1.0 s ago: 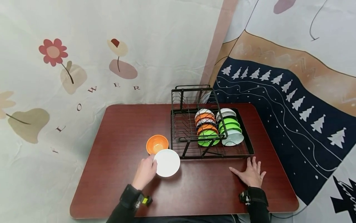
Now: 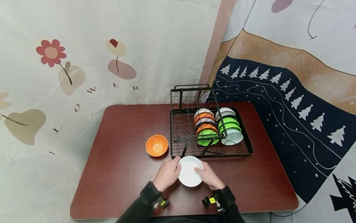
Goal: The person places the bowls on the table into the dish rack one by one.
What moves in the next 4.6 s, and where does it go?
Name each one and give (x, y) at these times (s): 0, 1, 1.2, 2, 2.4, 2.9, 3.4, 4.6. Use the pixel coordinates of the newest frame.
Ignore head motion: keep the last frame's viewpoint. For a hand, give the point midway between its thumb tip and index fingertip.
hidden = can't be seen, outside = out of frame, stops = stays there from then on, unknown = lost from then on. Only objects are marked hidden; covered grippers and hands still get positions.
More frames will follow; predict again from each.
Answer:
white bowl: (190, 171) (255, 160) (247, 156) (208, 142) (208, 144) stops
left hand: (182, 165) (144, 163) stops
right hand: (194, 164) (261, 158) (255, 152) (216, 140) (216, 143) (217, 145) (243, 146) (245, 163)

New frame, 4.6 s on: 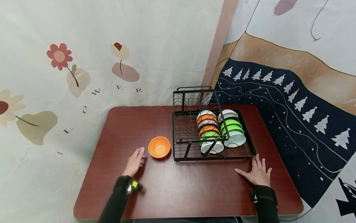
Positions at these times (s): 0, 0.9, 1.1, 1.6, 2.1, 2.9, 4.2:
orange bowl: (159, 147) (173, 167) (178, 167) (183, 170) (187, 172) (266, 161) (235, 145)
left hand: (146, 152) (165, 165) (171, 166) (177, 168) (181, 170) (147, 161) (147, 161)
right hand: (248, 165) (248, 165) (249, 164) (225, 165) (192, 165) (267, 160) (241, 142)

